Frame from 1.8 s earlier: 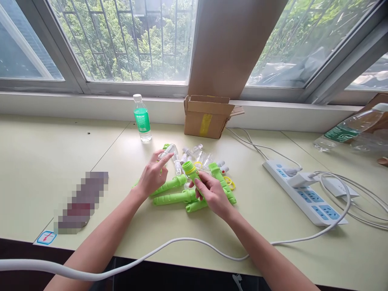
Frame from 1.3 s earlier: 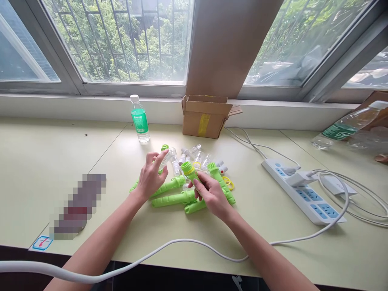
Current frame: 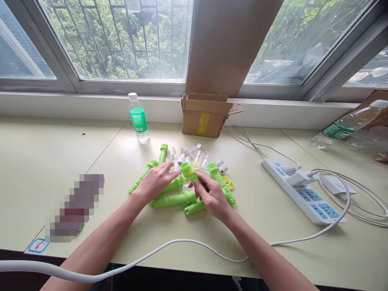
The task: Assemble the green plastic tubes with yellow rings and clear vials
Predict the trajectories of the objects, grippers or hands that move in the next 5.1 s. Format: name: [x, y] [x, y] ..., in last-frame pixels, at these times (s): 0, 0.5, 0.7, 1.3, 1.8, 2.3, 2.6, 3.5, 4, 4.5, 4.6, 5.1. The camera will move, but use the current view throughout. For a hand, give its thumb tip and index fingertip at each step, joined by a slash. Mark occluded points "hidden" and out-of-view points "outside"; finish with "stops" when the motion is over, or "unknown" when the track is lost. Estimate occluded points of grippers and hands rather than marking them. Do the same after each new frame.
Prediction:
clear plastic vial: hidden hidden [159, 169] [153, 168] [157, 170] [156, 171] [156, 172] [156, 159] [171, 179] stops
small white cylindrical insert: [176, 167] [174, 168] [171, 164] [173, 167] [176, 169] [175, 170] [175, 169] [174, 168] [174, 180] stops
left hand: [167, 174]/[177, 175] [173, 173]/[173, 168] [168, 167]/[166, 163] [164, 163]/[161, 164] [170, 168]/[167, 168] [171, 169]/[168, 167] [171, 170]/[172, 162] [145, 152]/[148, 149] [176, 171]/[170, 176] [173, 169]/[170, 174] stops
right hand: [193, 182]/[188, 181] [195, 182]/[188, 177] [195, 183]/[190, 171] [195, 183]/[190, 172] [195, 183]/[189, 172] [194, 185]/[189, 174] [195, 184]/[190, 174] [195, 184]/[190, 173] [192, 190]/[185, 178] [193, 186]/[188, 180] [193, 185]/[188, 178] [194, 187]/[191, 182]

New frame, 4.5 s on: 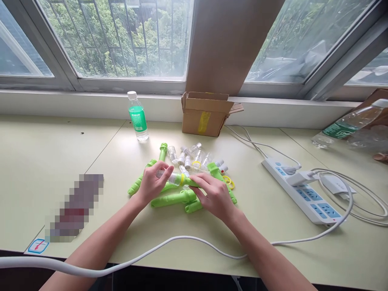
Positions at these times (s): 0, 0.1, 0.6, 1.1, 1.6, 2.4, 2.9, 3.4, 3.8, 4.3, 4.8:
left hand: [173, 169]/[170, 174] [173, 168]/[170, 174] [172, 168]/[170, 173] [173, 169]/[168, 164] [174, 169]/[169, 164] [176, 172]/[170, 165] [173, 170]/[170, 165] [172, 170]/[170, 166] [161, 161]/[165, 170] [164, 161]/[161, 179] [165, 163]/[158, 180]

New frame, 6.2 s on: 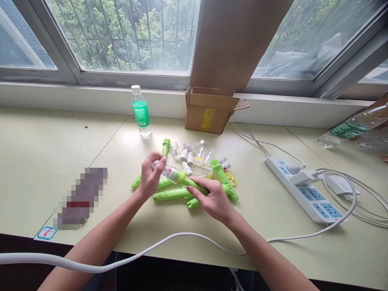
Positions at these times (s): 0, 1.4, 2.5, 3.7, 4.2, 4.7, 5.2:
clear plastic vial: [169, 171] [174, 160] [172, 160] [169, 163] stops
small white cylindrical insert: [173, 174] [177, 164] [177, 164] [173, 168] [176, 166] [174, 168] [173, 169]
left hand: [165, 159]/[163, 166] [176, 128]/[175, 148] [164, 132]/[167, 148] [157, 130]/[166, 149] [162, 133]/[168, 150] [164, 134]/[166, 153] [161, 131]/[165, 151]
right hand: [189, 189]/[185, 184] [190, 184]/[187, 191] [191, 185]/[188, 177] [188, 183]/[183, 193] [190, 186]/[187, 178] [186, 187]/[187, 194] [191, 185]/[188, 191]

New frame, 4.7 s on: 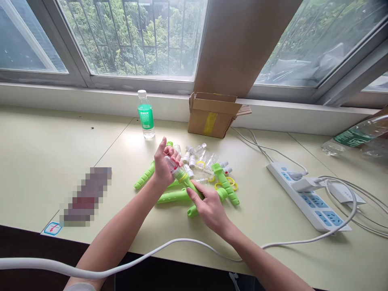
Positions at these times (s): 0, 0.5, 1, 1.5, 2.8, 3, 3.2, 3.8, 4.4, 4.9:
green plastic tube with yellow ring: [193, 189] [193, 188] [194, 189] [192, 192] [193, 190] [195, 188] [194, 188] [194, 184] [193, 189] [212, 178]
clear plastic vial: [173, 167] [172, 166] [175, 169] [175, 167] [176, 168] [176, 167] [176, 169] [177, 169] [177, 172] [192, 158]
small white cylindrical insert: [176, 171] [176, 171] [179, 173] [179, 172] [180, 173] [180, 172] [179, 173] [180, 173] [180, 176] [197, 163]
left hand: [168, 138]/[169, 155] [166, 135]/[169, 154] [171, 138]/[171, 157] [164, 136]/[173, 155] [166, 136]/[173, 156] [168, 138]/[172, 156] [167, 141]/[170, 157] [168, 139]/[169, 158] [170, 137]/[173, 158] [173, 142]/[182, 151]
right hand: [188, 189]/[188, 197] [193, 188]/[190, 193] [190, 190]/[192, 199] [190, 186]/[196, 201] [188, 189]/[194, 201] [190, 189]/[190, 191] [190, 190]/[191, 185] [193, 187]/[193, 190] [188, 189]/[193, 200] [208, 178]/[205, 174]

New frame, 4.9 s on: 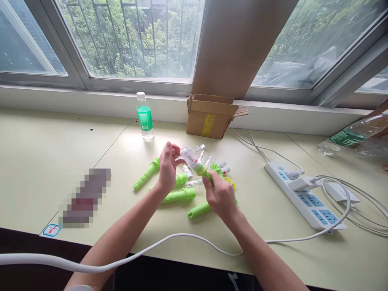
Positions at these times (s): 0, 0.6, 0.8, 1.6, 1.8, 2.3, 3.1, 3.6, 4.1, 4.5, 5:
green plastic tube with yellow ring: [209, 178] [246, 168] [245, 171] [249, 174] [249, 174] [246, 172] [251, 178] stops
clear plastic vial: [190, 158] [236, 150] [234, 156] [237, 159] [236, 159] stops
small white cylindrical insert: [195, 163] [238, 153] [236, 158] [239, 162] [238, 161] stops
green plastic tube: [204, 208] [204, 208] [214, 205] [213, 200] [214, 200] [215, 188] [215, 187] [210, 178] [201, 171] [202, 173] [206, 172]
yellow plastic ring: hidden hidden hidden hidden hidden hidden hidden [229, 164] [210, 179] [206, 179] [207, 172]
left hand: [171, 143]/[180, 151] [211, 189]/[203, 189] [220, 206]/[207, 198] [213, 206]/[211, 206] [213, 205]/[211, 207] [217, 196]/[207, 197] [219, 196]/[207, 198] [213, 187]/[203, 190] [204, 175]/[200, 178] [203, 175]/[201, 176] [207, 179]/[206, 177]
right hand: [205, 178]/[203, 174] [243, 170]/[244, 170] [242, 174]/[243, 174] [248, 176]/[251, 170] [246, 176]/[250, 170] [236, 169]/[238, 169] [230, 184]/[229, 183] [229, 165]/[230, 165] [208, 175]/[207, 172] [205, 177]/[203, 176] [206, 175]/[208, 172]

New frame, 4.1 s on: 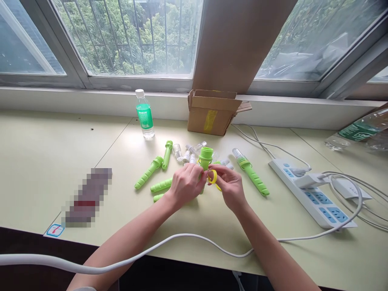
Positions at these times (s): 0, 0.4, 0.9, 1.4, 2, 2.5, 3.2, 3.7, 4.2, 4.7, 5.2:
green plastic tube: [204, 170] [204, 172] [208, 171] [210, 172] [211, 175] [207, 178] [202, 177] [201, 178] [199, 179] [203, 181] [206, 185]
yellow plastic ring: [213, 177] [209, 177] [209, 170] [192, 154] [192, 160] [190, 169] [191, 171] stops
left hand: [206, 173]/[202, 177] [205, 174]/[203, 174] [210, 177]/[209, 175] [193, 160]/[193, 158] [193, 169]/[193, 161] [191, 176]/[188, 173] [193, 178]/[190, 171] [193, 178]/[191, 176] stops
right hand: [210, 174]/[209, 170] [207, 176]/[206, 175] [208, 173]/[210, 170] [207, 178]/[212, 170] [210, 180]/[205, 169] [207, 181]/[201, 167] [204, 182]/[194, 169] [205, 183]/[193, 169] [205, 183]/[194, 169] [204, 183]/[197, 168] [201, 186]/[197, 167]

